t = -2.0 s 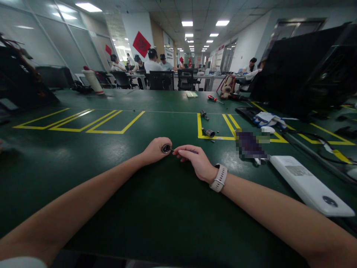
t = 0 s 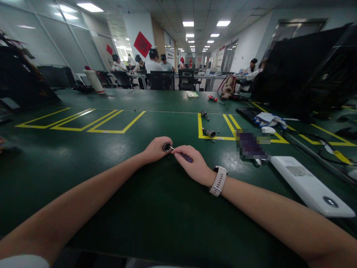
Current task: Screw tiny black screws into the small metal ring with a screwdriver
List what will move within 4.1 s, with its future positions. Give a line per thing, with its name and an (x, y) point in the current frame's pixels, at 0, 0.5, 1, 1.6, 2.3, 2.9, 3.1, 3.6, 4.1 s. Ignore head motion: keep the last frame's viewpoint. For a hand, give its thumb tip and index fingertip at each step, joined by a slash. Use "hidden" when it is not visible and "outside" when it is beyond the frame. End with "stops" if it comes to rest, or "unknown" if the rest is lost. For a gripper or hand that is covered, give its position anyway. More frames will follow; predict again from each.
right hand: (176, 156)/(170, 154) (176, 153)/(170, 154) (180, 150)/(175, 150) (181, 150)/(175, 149) (180, 151)/(175, 149) (180, 150)/(175, 151) (181, 149)/(176, 149) (182, 149)/(177, 151) (183, 148)/(179, 151)

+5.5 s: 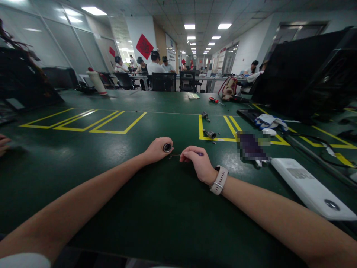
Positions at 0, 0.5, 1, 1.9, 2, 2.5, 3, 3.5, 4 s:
purple-handled screwdriver: (187, 155) (187, 156) (188, 156) (184, 154) (184, 153) (184, 152) (181, 150) stops
right hand: (184, 153)/(181, 159) (184, 155)/(180, 161) (185, 153)/(183, 160) (177, 155)/(173, 158) (178, 154)/(173, 156) (180, 152)/(176, 154) (182, 150)/(179, 150) stops

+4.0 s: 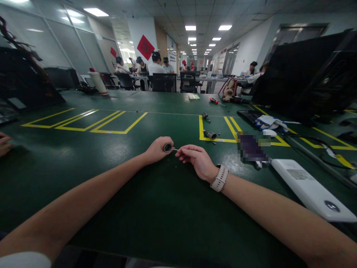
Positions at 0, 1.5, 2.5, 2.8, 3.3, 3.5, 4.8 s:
small cylindrical metal ring: (167, 147) (167, 146) (166, 143) (166, 143) (157, 136) (156, 136) (189, 170)
purple-handled screwdriver: (182, 152) (186, 154) (188, 155) (191, 149) (167, 160) (175, 188) (228, 176)
left hand: (174, 148)/(170, 150) (173, 146)/(169, 147) (168, 145)/(168, 146) (168, 145)/(167, 146) (164, 136)/(159, 139) (163, 136)/(158, 139) (198, 181)/(200, 165)
right hand: (183, 151)/(179, 152) (180, 154)/(178, 157) (185, 153)/(183, 158) (185, 149)/(182, 151) (161, 166)/(158, 164) (175, 197)/(163, 198) (215, 168)/(218, 184)

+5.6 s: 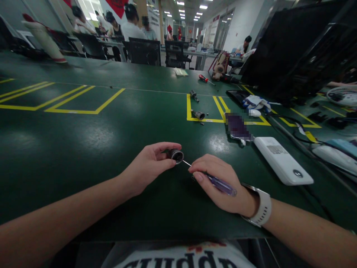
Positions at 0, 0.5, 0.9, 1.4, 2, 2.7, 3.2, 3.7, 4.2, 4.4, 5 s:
purple-handled screwdriver: (208, 177) (204, 188) (202, 191) (216, 159) (214, 161) (212, 177) (210, 181) (207, 188) (220, 163) (217, 161) (218, 171)
tiny black screw: (192, 177) (192, 177) (192, 177) (192, 177) (189, 175) (188, 171) (182, 160) hidden hidden hidden hidden
tiny black screw: (194, 181) (194, 181) (194, 181) (194, 181) (194, 181) (194, 181) (194, 181) (194, 181) (194, 181) (194, 181) (187, 170)
left hand: (181, 163)/(182, 147) (181, 162)/(183, 152) (181, 163)/(184, 153) (180, 162)/(181, 150) (182, 162)/(180, 150) (182, 163)/(178, 150) (182, 163)/(183, 151) (181, 162)/(184, 154) (178, 158)/(182, 151) (177, 155)/(181, 148) (180, 157)/(178, 144)
right hand: (197, 177)/(188, 175) (193, 186)/(184, 182) (190, 188)/(182, 186) (202, 150)/(207, 166) (198, 155)/(202, 171) (196, 171)/(204, 185) (195, 180)/(191, 179) (191, 185)/(187, 184) (207, 152)/(208, 173) (202, 152)/(206, 171) (203, 162)/(204, 180)

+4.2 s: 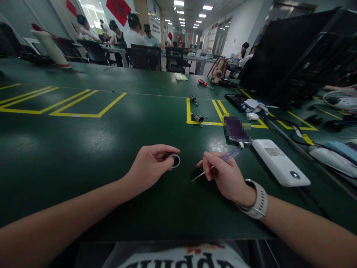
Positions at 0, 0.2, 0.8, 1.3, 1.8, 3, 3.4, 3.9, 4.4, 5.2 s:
small cylindrical metal ring: (174, 160) (172, 157) (177, 153) (181, 159) (181, 162) (166, 144) (133, 119) (131, 125) (135, 126) (133, 127)
purple-handled screwdriver: (218, 164) (215, 162) (216, 171) (210, 180) (207, 183) (204, 183) (195, 157) (154, 120) (155, 129) (150, 129)
tiny black screw: (193, 182) (193, 182) (186, 170) hidden hidden hidden hidden hidden hidden hidden
left hand: (177, 159)/(182, 153) (177, 157)/(181, 150) (180, 158)/(177, 146) (183, 162)/(182, 153) (182, 162)/(180, 160) (168, 144)/(168, 139) (143, 125)/(138, 114) (143, 128)/(136, 125) (143, 129)/(139, 128) (144, 130)/(139, 131)
right hand: (205, 154)/(207, 174) (201, 154)/(204, 171) (202, 163)/(202, 180) (196, 178)/(192, 179) (193, 182)/(189, 182) (189, 183)/(186, 184) (184, 156)/(178, 159) (152, 116)/(154, 118) (148, 128)/(150, 130) (150, 126)/(148, 131)

